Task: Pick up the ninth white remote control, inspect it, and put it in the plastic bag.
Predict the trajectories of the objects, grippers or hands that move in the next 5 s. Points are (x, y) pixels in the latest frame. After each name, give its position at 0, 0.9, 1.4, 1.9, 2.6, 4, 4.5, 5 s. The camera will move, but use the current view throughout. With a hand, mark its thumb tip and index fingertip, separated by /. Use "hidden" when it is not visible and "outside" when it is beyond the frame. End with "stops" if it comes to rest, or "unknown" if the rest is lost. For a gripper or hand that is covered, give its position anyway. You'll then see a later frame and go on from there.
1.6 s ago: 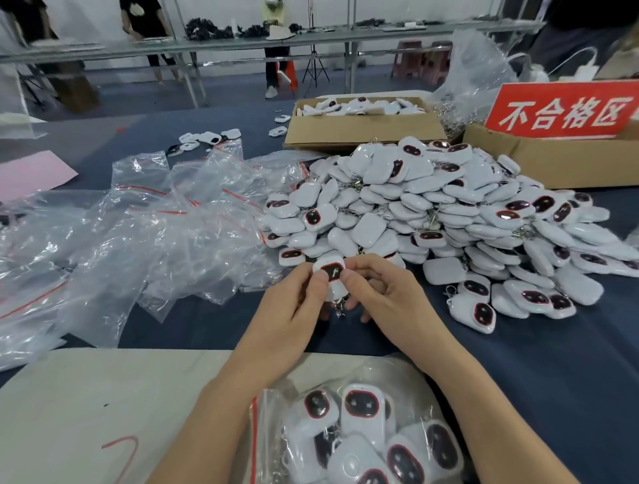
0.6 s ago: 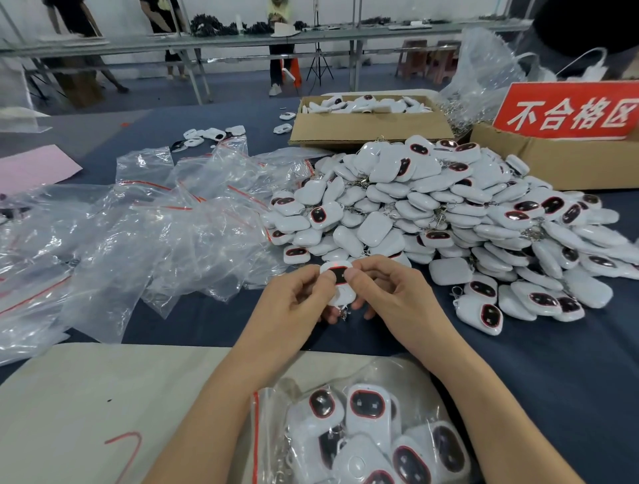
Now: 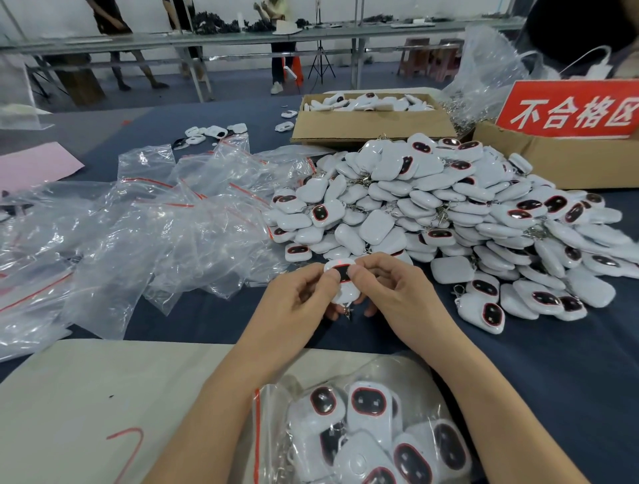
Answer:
white remote control with red-rimmed button: (342, 280) (341, 276) (342, 275) (339, 269) (340, 274) (227, 436) (271, 453) (322, 465)
left hand: (334, 271)/(341, 287) (348, 284)/(349, 287) (338, 281)/(342, 271) (340, 274)/(336, 249) (323, 261)/(329, 255) (208, 461)/(205, 428) (254, 457)/(245, 449) outside/(292, 483)
right hand: (349, 266)/(348, 274) (353, 265)/(348, 269) (356, 269)/(348, 265) (351, 281)/(345, 259) (343, 274)/(337, 263) (266, 360)/(262, 355) (258, 388)/(258, 387) (249, 387)/(252, 388)

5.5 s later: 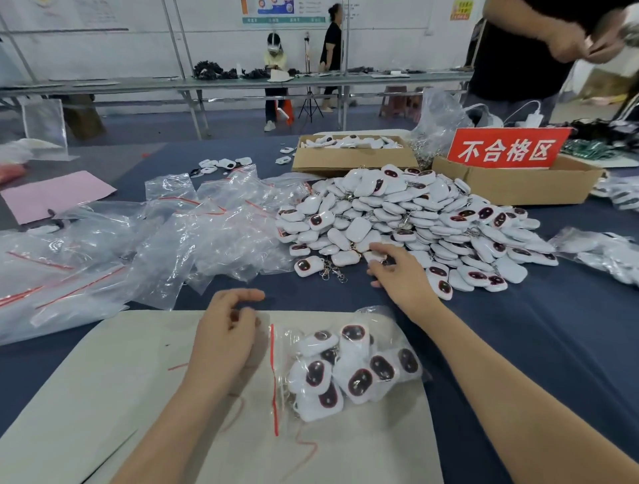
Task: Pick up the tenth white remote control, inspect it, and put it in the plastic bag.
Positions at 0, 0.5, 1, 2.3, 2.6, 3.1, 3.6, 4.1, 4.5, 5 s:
white remote control with red-rimmed button: (309, 265) (310, 268) (332, 255) (336, 262) (337, 263) (337, 262) (337, 262) (337, 258) (339, 257) (334, 265)
left hand: (245, 312)/(266, 297) (315, 269)/(302, 261) (331, 242)/(327, 225) (338, 256)/(345, 249) (339, 257)/(346, 247) (346, 265)/(348, 247) (344, 264)/(347, 249) (336, 261)/(339, 250) (337, 250)/(337, 243) (333, 266)/(333, 251)
right hand: (370, 261)/(368, 247) (372, 254)/(360, 251) (336, 258)/(333, 255) (342, 255)/(338, 250) (344, 255)/(341, 252) (344, 257)/(343, 252) (345, 255)/(344, 251) (344, 257)/(343, 251) (345, 261)/(341, 249) (342, 262)/(339, 251)

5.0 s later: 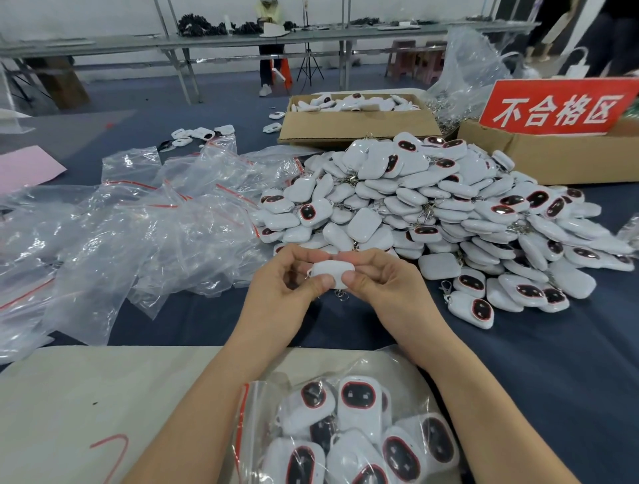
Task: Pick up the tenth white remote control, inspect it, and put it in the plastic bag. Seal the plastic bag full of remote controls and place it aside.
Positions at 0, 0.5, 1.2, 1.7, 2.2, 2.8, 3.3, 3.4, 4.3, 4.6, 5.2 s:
white remote control with red-rimmed button: (294, 463) (294, 463) (294, 463) (294, 463) (294, 463) (294, 463) (294, 463) (294, 463) (294, 463) outside hidden
white remote control with red-rimmed button: (332, 273) (322, 274) (326, 273) (328, 272) (333, 270) (334, 271) (335, 271) (335, 273) (224, 473) (289, 445) hidden
clear zip bag of white remotes: (346, 422) (346, 422) (346, 422) (346, 422) (346, 422) (346, 422) (346, 422) (346, 422) (346, 442) (355, 450) (339, 353)
left hand: (329, 279)/(329, 260) (311, 254)/(325, 256) (327, 262)/(326, 245) (326, 260)/(328, 258) (325, 264)/(329, 263) (324, 268)/(327, 248) (325, 273)/(325, 249) (324, 274)/(325, 249) (207, 450)/(208, 442) (245, 418)/(253, 407) (201, 350)/(216, 306)
right hand: (341, 273)/(338, 259) (331, 273)/(327, 260) (331, 274)/(331, 256) (333, 274)/(332, 259) (333, 273)/(332, 252) (338, 280)/(334, 273) (348, 263)/(342, 240) (348, 265)/(346, 242) (242, 388)/(238, 381) (252, 382)/(249, 396) (356, 236)/(344, 259)

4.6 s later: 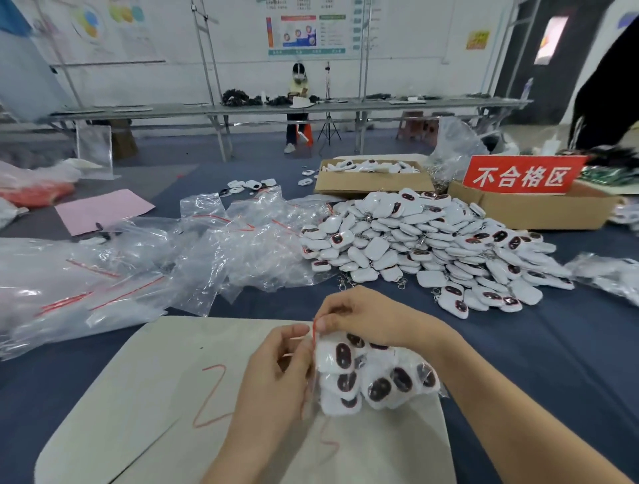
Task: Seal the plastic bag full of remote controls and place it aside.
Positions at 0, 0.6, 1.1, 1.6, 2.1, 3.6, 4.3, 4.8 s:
clear zip bag of white remotes: (371, 371) (365, 289) (371, 303) (352, 331) (353, 337) stops
left hand: (309, 339)/(315, 332) (311, 273)/(311, 262) (346, 258)/(354, 278) (322, 272)/(328, 288) (314, 277)/(324, 283) (330, 278)/(334, 280) (339, 280)/(341, 280) (339, 279)/(341, 279)
right hand: (312, 323)/(312, 329) (375, 230)/(370, 238) (436, 242)/(415, 249) (376, 268)/(360, 282) (347, 276)/(338, 288) (345, 278)/(335, 287) (343, 281)/(337, 287) (351, 278)/(345, 287)

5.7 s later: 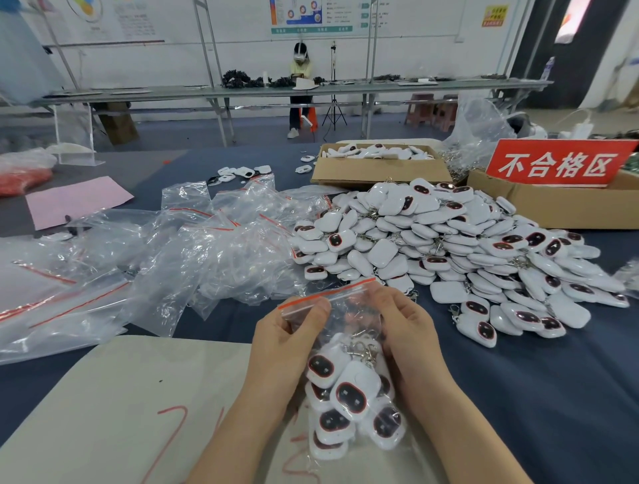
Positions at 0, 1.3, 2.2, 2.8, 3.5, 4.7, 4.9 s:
clear zip bag of white remotes: (349, 371) (354, 382) (358, 379) (367, 367) (370, 366) (252, 339) (190, 316)
left hand: (327, 299)/(330, 300) (338, 310)/(339, 316) (341, 316)/(339, 323) (333, 314)/(335, 320) (319, 302)/(323, 308) (219, 380)/(238, 357) (119, 341)/(156, 361)
right hand: (368, 285)/(355, 299) (344, 304)/(340, 309) (365, 293)/(361, 308) (392, 282)/(383, 295) (392, 278)/(375, 293) (217, 309)/(210, 316) (137, 282)/(146, 269)

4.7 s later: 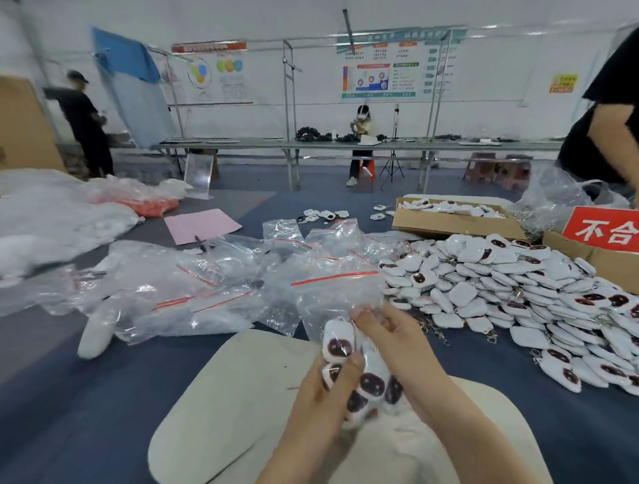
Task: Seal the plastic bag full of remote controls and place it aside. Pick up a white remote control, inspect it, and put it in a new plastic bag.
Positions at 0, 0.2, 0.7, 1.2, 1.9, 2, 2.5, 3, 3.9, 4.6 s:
clear zip bag of white remotes: (347, 349) (302, 322) (186, 316) (179, 327) stops
empty clear zip bag: hidden hidden hidden (329, 285) (441, 366) (438, 357) (484, 372) (512, 411) stops
white remote control with red-rimmed button: (447, 320) (447, 320) (447, 320) (447, 320) (447, 320) (447, 320) (447, 320) (447, 320) (426, 305) (423, 310)
left hand: (366, 355)/(363, 348) (302, 318)/(312, 340) (198, 317)/(164, 315) (291, 283)/(300, 279) (411, 299)/(445, 302) (408, 287)/(421, 270) (449, 368)/(454, 349) (423, 341)/(424, 326) (422, 306)/(431, 290) (418, 308)/(428, 301)
right hand: (354, 310)/(347, 315) (309, 282)/(307, 276) (346, 341)/(326, 334) (403, 306)/(391, 291) (472, 323)/(461, 328) (481, 321)/(472, 324) (536, 380)/(525, 371) (480, 325)/(473, 301) (434, 298)/(425, 293) (429, 311)/(424, 304)

